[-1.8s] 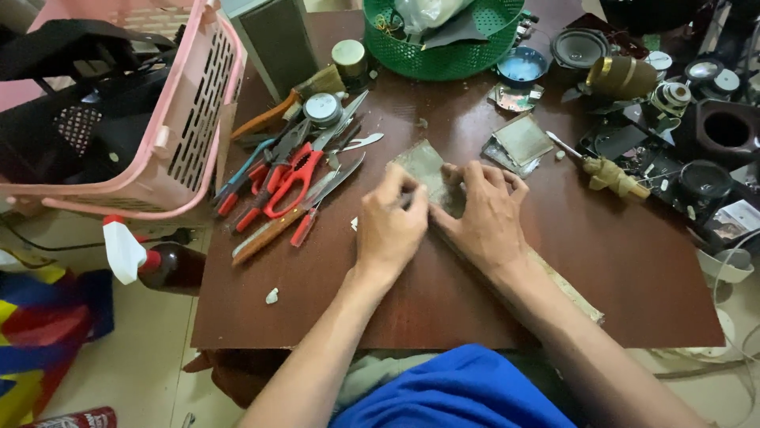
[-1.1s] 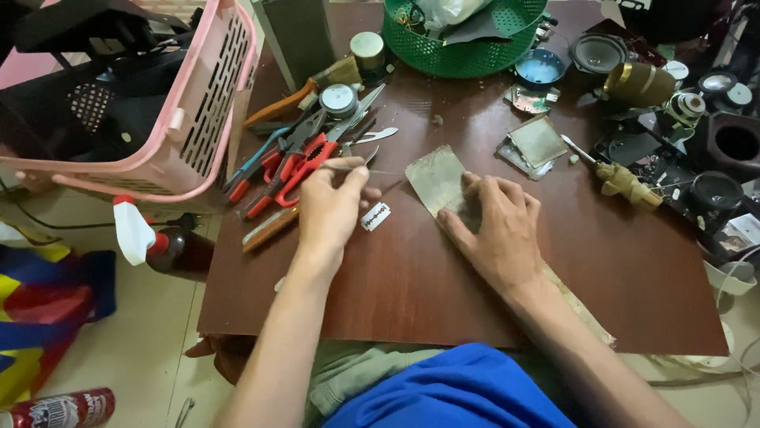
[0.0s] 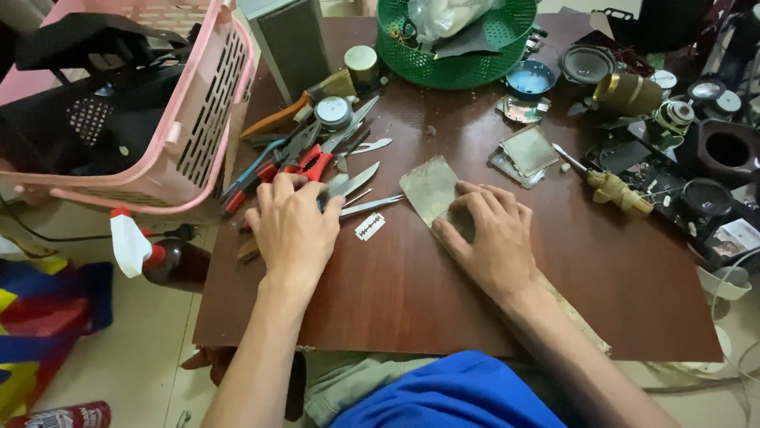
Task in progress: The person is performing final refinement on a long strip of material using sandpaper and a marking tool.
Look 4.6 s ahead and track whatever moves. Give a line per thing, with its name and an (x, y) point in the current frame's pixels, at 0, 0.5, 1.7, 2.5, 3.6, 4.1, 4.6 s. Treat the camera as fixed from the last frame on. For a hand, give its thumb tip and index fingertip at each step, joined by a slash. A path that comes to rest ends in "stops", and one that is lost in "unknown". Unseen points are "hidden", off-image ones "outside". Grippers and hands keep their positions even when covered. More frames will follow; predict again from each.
long grey stained strip: (508, 259) (508, 259) (511, 260) (509, 262) (497, 272) (493, 286) (494, 288)
wooden-handled knife: (309, 210) (310, 195) (361, 263) (362, 259) (378, 236) (372, 239) (374, 243)
small red-handled screwdriver: (336, 210) (321, 221) stops
left hand: (337, 204)/(323, 196) (337, 183)/(328, 176) (416, 232)/(406, 236) (420, 222)/(405, 227) (441, 214)/(445, 209) (429, 223)/(431, 211) (433, 223)/(435, 222)
right hand: (435, 224)/(453, 213) (438, 223)/(454, 206) (458, 212)/(448, 193) (458, 214)/(450, 192) (446, 227)/(443, 193) (430, 254)/(449, 189) (432, 253)/(447, 186)

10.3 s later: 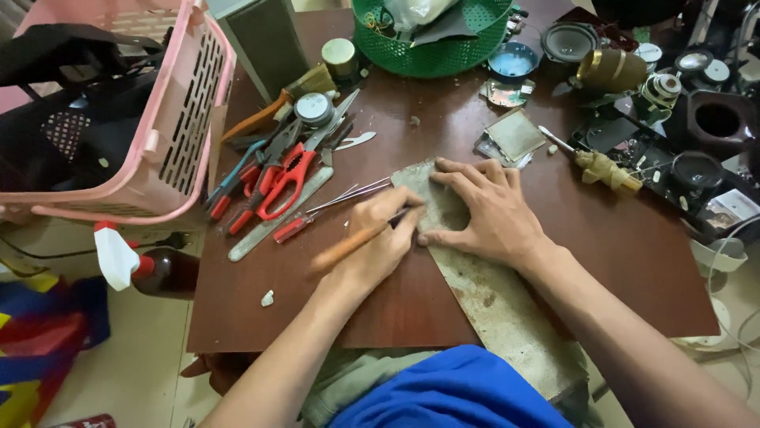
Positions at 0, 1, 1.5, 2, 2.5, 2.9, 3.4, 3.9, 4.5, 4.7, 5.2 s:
wooden-handled knife: (363, 237) (369, 238) (368, 240) (371, 252) (382, 245) (377, 238) (374, 234) (378, 232) (381, 248) (378, 227) (378, 225)
left hand: (421, 210)/(426, 209) (427, 215)/(431, 210) (426, 214)/(429, 210) (427, 219)/(431, 218) (426, 208)/(432, 203) (428, 211)/(434, 205) (431, 204)/(433, 199) (431, 204)/(436, 199) (435, 217)/(441, 212) (428, 202)/(435, 199) (430, 199)/(433, 194)

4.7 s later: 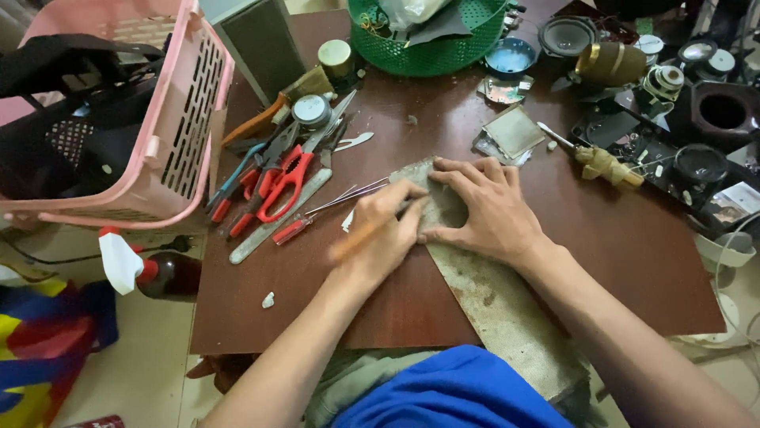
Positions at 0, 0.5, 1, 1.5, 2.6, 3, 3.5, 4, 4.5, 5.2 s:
wooden-handled knife: (375, 228) (375, 226) (375, 228) (379, 226) (380, 238) (381, 240) (382, 245) (386, 242) (388, 245) (372, 244)

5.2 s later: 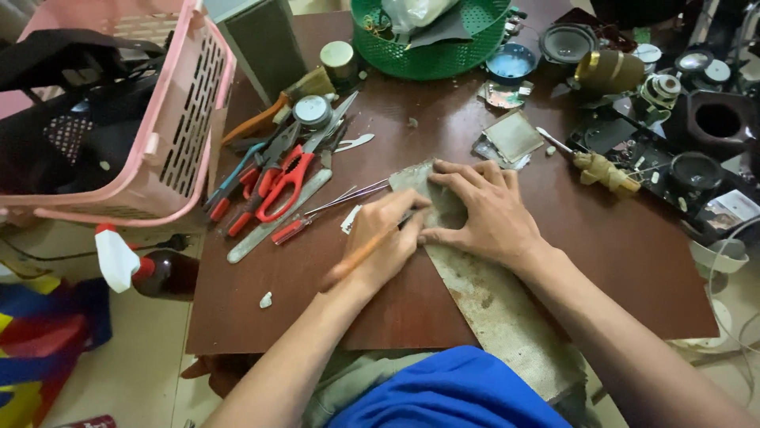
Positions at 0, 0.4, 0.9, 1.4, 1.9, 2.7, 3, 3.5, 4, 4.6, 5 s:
long grey stained strip: (484, 279) (483, 278) (483, 277) (479, 273) (470, 250) (491, 240) stops
wooden-handled knife: (372, 245) (365, 262) (340, 250) (332, 259) (326, 255) (372, 259) (397, 235) (385, 235) (380, 232) (397, 237) (391, 248)
left hand: (425, 215)/(432, 211) (415, 224)/(419, 225) (402, 217)/(405, 215) (382, 203)/(384, 202) (374, 200)/(377, 201) (405, 207)/(404, 205) (416, 193)/(416, 190) (423, 199)/(422, 195) (423, 199)/(423, 197) (418, 193)/(420, 193) (428, 206)/(432, 203)
right hand: (419, 240)/(431, 181) (417, 241)/(431, 180) (415, 239)/(429, 178) (416, 201)/(427, 166) (449, 169)/(437, 132) (425, 234)/(438, 196) (423, 234)/(438, 201) stops

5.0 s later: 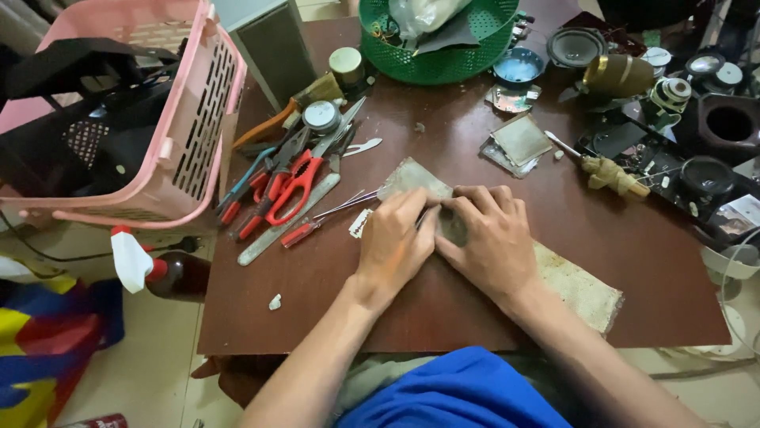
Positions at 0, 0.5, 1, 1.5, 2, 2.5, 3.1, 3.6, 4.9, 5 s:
wooden-handled knife: (398, 252) (404, 243) (409, 242) (403, 234) (401, 248) (410, 243) (398, 234) (405, 229) stops
left hand: (435, 211)/(439, 208) (430, 205)/(432, 202) (429, 201)/(429, 200) (424, 198)/(425, 197) (438, 208)/(441, 206) (435, 204)/(437, 202) (434, 203)/(436, 202) (422, 188)/(424, 186) (428, 192)/(431, 191) (436, 197)/(438, 195)

